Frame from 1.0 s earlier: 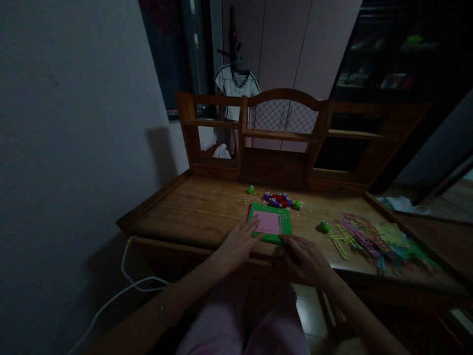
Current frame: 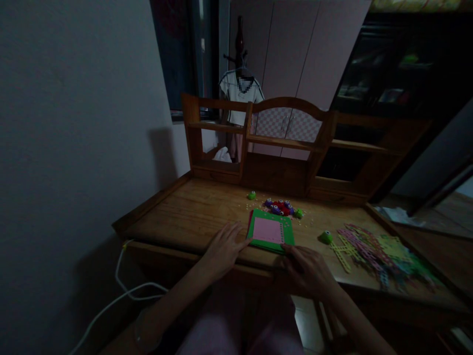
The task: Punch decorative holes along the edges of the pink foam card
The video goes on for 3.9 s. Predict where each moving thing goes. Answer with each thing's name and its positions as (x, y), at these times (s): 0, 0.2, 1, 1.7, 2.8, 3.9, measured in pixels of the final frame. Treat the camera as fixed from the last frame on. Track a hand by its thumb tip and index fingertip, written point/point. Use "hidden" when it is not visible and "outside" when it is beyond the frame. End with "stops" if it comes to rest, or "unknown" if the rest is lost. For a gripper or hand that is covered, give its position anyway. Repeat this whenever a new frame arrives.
perforated pink strip: hidden hidden hidden (254, 233) (258, 235) (267, 239)
left hand: (236, 248)/(253, 238) (236, 250)/(252, 240) (255, 237)/(258, 223) (254, 237)/(257, 223) (257, 236)/(257, 224) (256, 243)/(267, 240)
right hand: (289, 262)/(283, 249) (287, 246)/(283, 243) (256, 240)/(258, 238) (254, 239)/(255, 240) (261, 240)/(261, 239) (275, 245)/(269, 237)

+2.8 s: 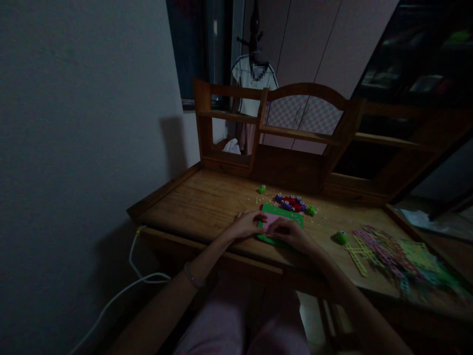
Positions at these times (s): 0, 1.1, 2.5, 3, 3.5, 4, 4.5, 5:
pink foam card: (275, 223) (277, 224) (278, 226) (278, 226) (281, 226) (280, 223) (281, 226) (284, 221)
perforated pink strip: (268, 231) (278, 235) (297, 249) (298, 240) (381, 232) (385, 251) hidden hidden
left hand: (267, 231)/(267, 219) (266, 238)/(278, 236) (274, 251)/(285, 238) (275, 252)/(285, 238) (289, 240)/(281, 234) (284, 235)/(287, 232) (285, 238)/(283, 234) (278, 227)/(285, 225)
right hand: (272, 235)/(271, 234) (286, 241)/(280, 233) (297, 249)/(289, 239) (302, 246)/(300, 246) (386, 247)/(380, 240) (377, 244)/(385, 229) (305, 242)/(296, 227) (307, 235)/(305, 215)

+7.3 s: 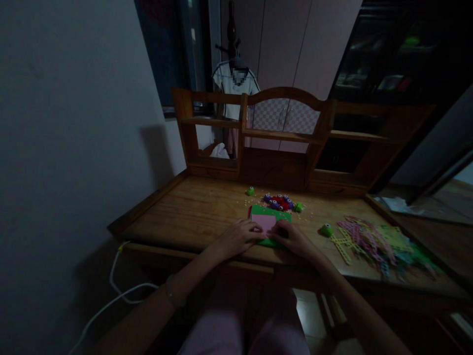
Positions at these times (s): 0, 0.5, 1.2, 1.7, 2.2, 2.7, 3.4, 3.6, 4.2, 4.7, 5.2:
left hand: (257, 241)/(267, 239) (241, 243)/(260, 239) (234, 243)/(255, 238) (234, 243)/(256, 237) (234, 243)/(256, 237) (234, 242)/(256, 238) (257, 250)/(266, 238) (245, 248)/(256, 237) (241, 248)/(252, 238) (241, 249)/(251, 238) (259, 258)/(268, 242)
right hand: (272, 234)/(274, 234) (272, 234)/(274, 234) (273, 252)/(259, 236) (285, 252)/(272, 239) (294, 249)/(281, 237) (288, 256)/(278, 238) (289, 256)/(278, 240) (290, 254)/(279, 240) (286, 247)/(278, 240) (278, 255)/(268, 239) (285, 257)/(275, 240)

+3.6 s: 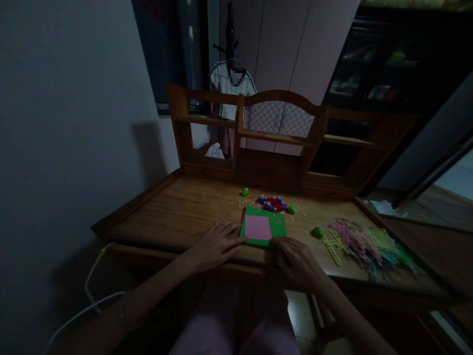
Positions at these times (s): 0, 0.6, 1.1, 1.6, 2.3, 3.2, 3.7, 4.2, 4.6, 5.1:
left hand: (238, 250)/(249, 239) (234, 250)/(245, 239) (234, 250)/(245, 240) (252, 260)/(261, 243) (237, 263)/(247, 245) (247, 236)/(251, 219) stops
right hand: (282, 255)/(272, 241) (279, 248)/(271, 242) (271, 257)/(261, 240) (277, 258)/(268, 242) (278, 257)/(268, 242) (258, 232)/(254, 228) (250, 237)/(250, 235) (247, 237)/(248, 237) (248, 237)/(248, 237) (252, 244)/(252, 245)

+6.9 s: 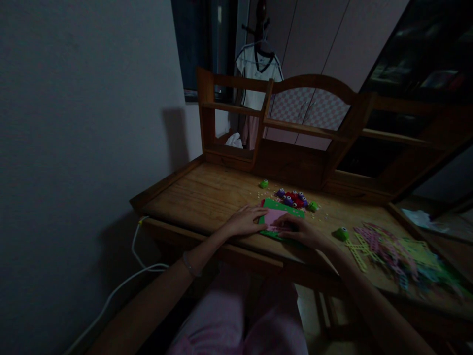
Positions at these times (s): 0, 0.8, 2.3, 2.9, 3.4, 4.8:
perforated pink strip: (275, 229) (285, 234) (295, 233) (359, 225) hidden hidden
right hand: (280, 235)/(276, 225) (287, 240)/(280, 227) (297, 239)/(295, 239) (361, 227)/(355, 223) unknown

